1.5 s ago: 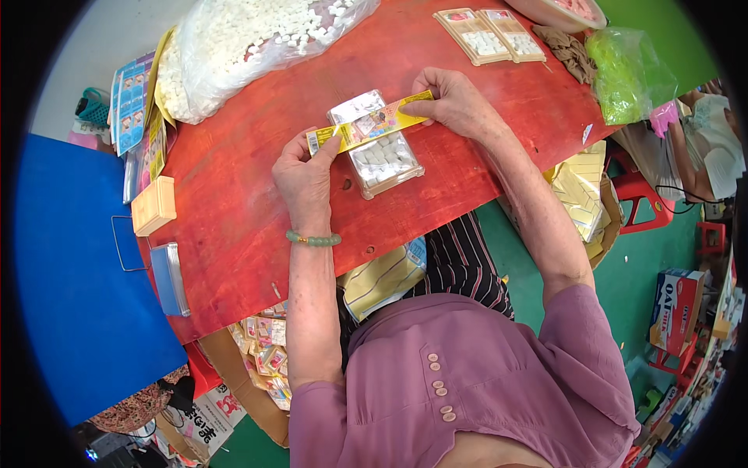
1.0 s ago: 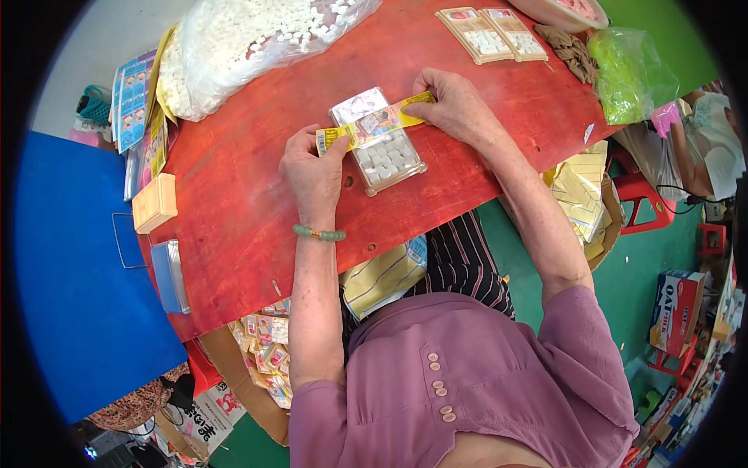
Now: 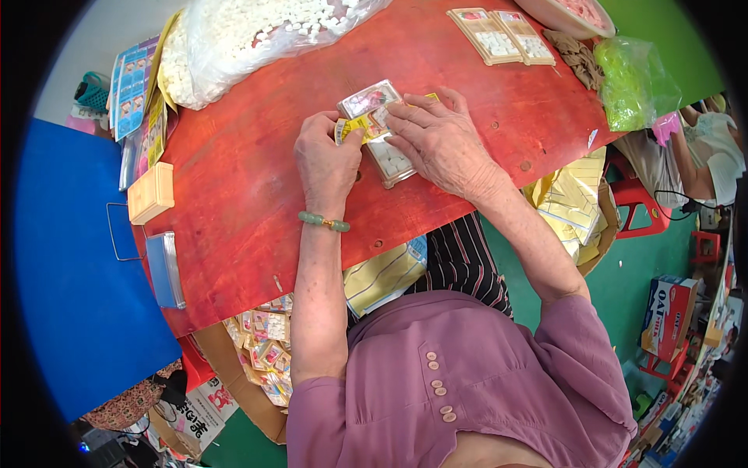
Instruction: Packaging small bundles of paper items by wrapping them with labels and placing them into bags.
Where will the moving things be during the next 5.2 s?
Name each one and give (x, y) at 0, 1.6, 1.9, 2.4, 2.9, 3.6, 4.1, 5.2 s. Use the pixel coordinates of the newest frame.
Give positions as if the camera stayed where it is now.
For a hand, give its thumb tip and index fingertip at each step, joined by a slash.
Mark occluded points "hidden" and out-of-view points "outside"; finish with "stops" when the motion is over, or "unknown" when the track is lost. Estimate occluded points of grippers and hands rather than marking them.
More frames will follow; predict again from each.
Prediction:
beige plastic box with clear lid and white pieces: (383, 133) (394, 129) (397, 131) (398, 131) (404, 129) (386, 132) (378, 144) (430, 193)
yellow printed label strip: (376, 122) (387, 113) (389, 116) (389, 117) (394, 114) (381, 120) (371, 132) (420, 187)
left hand: (357, 132)/(342, 129) (371, 130)/(345, 127) (374, 130)/(349, 126) (378, 130)/(355, 127) (385, 130)/(360, 125) (366, 129)/(352, 138) (345, 140)/(331, 149) (394, 178)/(376, 177)
right hand: (397, 139)/(393, 119) (374, 93)/(395, 92) (373, 97)/(395, 102) (371, 103)/(396, 96) (374, 92)/(400, 94) (366, 81)/(367, 93) (391, 112)/(378, 103) (440, 184)/(404, 135)

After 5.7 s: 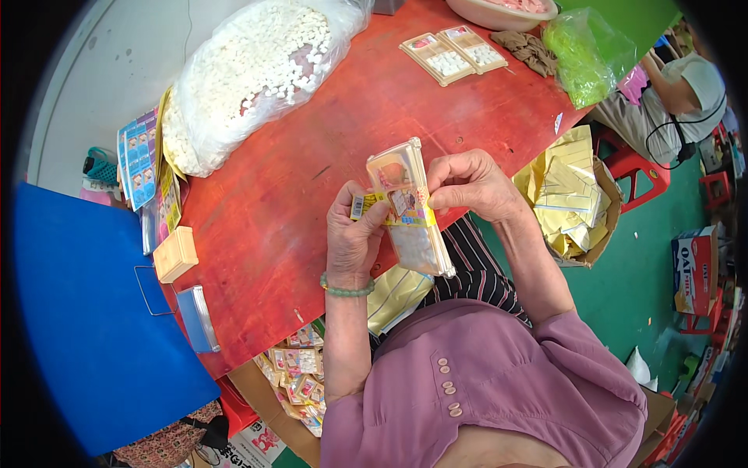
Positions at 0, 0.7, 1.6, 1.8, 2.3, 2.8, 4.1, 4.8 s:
beige plastic box with clear lid and white pieces: (410, 209) (419, 199) (457, 275) (457, 278) (463, 285) (452, 298) (437, 294) (417, 306)
yellow printed label strip: (404, 206) (416, 201) (450, 271) (451, 274) (454, 282) (435, 300) (434, 284) (411, 298)
left hand: (381, 203)/(365, 204) (398, 202)/(382, 205) (418, 283)/(424, 268) (420, 284)/(435, 268) (433, 292)/(443, 271) (429, 285)/(411, 232) (437, 311)/(422, 281) (418, 322)/(405, 296)
right hand: (429, 200)/(428, 196) (428, 210)/(419, 192) (472, 288)/(461, 273) (475, 289)/(463, 277) (484, 296)/(469, 282) (470, 304)/(461, 296) (446, 302)/(443, 283) (429, 316)/(421, 298)

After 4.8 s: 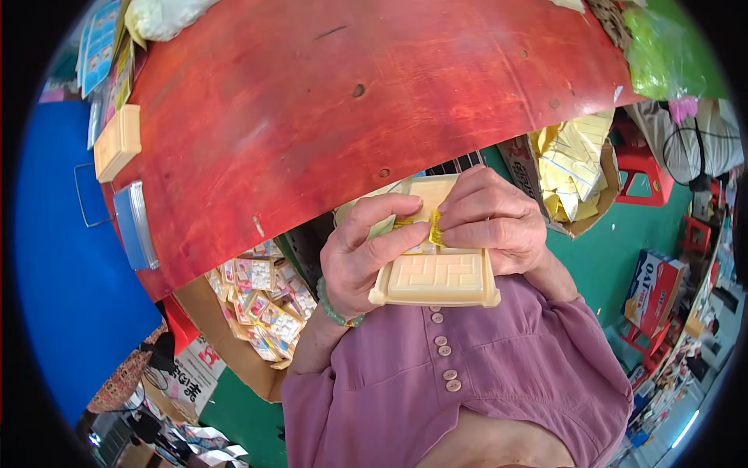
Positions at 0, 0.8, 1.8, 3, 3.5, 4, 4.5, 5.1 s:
yellow printed label strip: (430, 230) (437, 251) (431, 258) hidden hidden hidden hidden hidden
yellow backing sheet with labels: (356, 206) (356, 206) (356, 206) (382, 216) (388, 208) (385, 207) (375, 204) (376, 200)
left hand: (429, 264)/(424, 228) (438, 269)/(422, 238) (420, 264)/(422, 241) (204, 281)/(194, 276) outside unknown
right hand: (448, 260)/(447, 236) (457, 277)/(459, 252) (447, 277)/(439, 247) (414, 247)/(404, 226) (434, 214)/(434, 201) (400, 245)/(395, 195) (374, 230)/(343, 201) (391, 233)/(377, 228)

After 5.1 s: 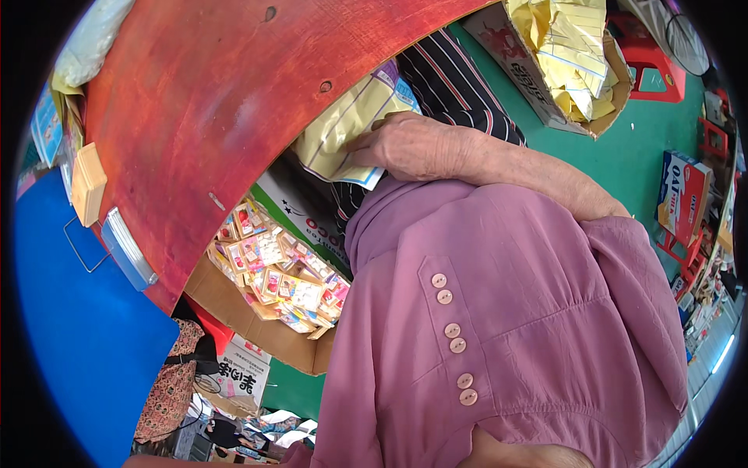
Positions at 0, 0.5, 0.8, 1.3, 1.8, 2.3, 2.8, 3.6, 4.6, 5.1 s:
yellow backing sheet with labels: (351, 131) (360, 136) (359, 140) (354, 153) (364, 153) (372, 155) (370, 151) (384, 159) (368, 165) (357, 151)
left hand: (310, 458)/(320, 455) (300, 456)/(338, 424) (311, 181)/(313, 185) (291, 176)/(273, 165) (296, 194)/(274, 176) (316, 203)/(294, 178) (264, 178)/(267, 164) (297, 164)/(290, 153) (280, 130)/(272, 112) (286, 120)/(296, 105)
right hand: (381, 163)/(365, 162) (437, 159)/(405, 161) (444, 167)/(414, 162) (444, 171)/(439, 162) (478, 175)/(462, 166) (492, 169)/(469, 164) (474, 181)/(462, 168) (426, 150)/(396, 113) (347, 160)/(357, 87) (362, 170)/(368, 104)

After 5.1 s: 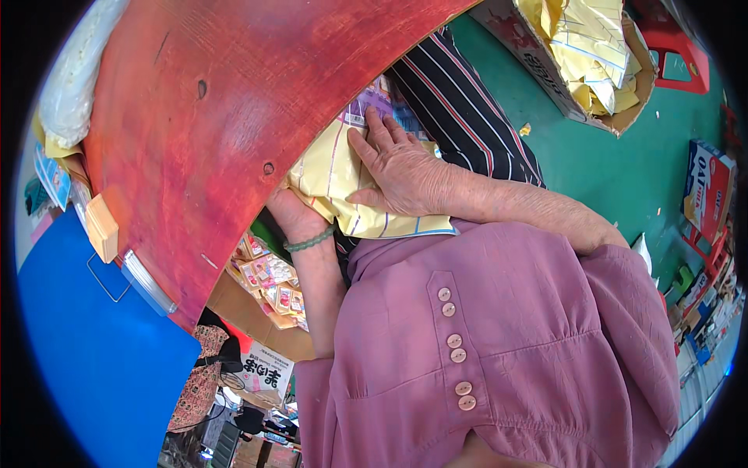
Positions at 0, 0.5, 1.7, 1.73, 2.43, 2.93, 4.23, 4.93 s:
left hand: (274, 155)/(284, 135) (304, 150)/(291, 128) (341, 174)/(314, 144) (341, 174)/(313, 144) (343, 172)/(308, 145) (345, 171)/(315, 144) (351, 170)/(328, 146) (349, 169)/(329, 145)
right hand: (354, 201)/(357, 128) (366, 150)/(352, 118) (351, 156)/(346, 141) (352, 155)/(345, 141) (358, 145)/(341, 144) (355, 148)/(351, 145) (357, 145)/(359, 140) (354, 143)/(350, 139)

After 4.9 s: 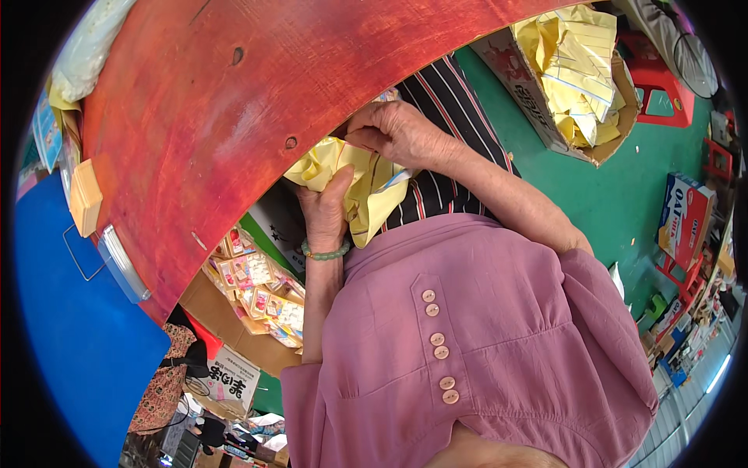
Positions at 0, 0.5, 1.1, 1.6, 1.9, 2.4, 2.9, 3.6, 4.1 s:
yellow backing sheet with labels: (359, 179) (357, 174) (361, 164) (348, 160) (358, 163) stops
white-backed label strip: (365, 131) (361, 119) (489, 49) (592, 46) (604, 55) (624, 64) (628, 71) (668, 105) (663, 70)
beige plastic box with clear lid and white pieces: hidden hidden hidden hidden hidden hidden hidden outside (254, 2)
left hand: (346, 169)/(329, 145) (338, 170)/(310, 140) (312, 155)/(307, 136) (270, 184)/(272, 171) (292, 270)/(296, 258) unknown
right hand: (355, 145)/(352, 141) (365, 101)/(354, 99) (521, 45)/(511, 51) (633, 87)/(626, 76) (637, 89)/(630, 76) (657, 111)/(651, 104) (661, 127)/(655, 119) (694, 163)/(688, 152) (710, 158)/(705, 139)

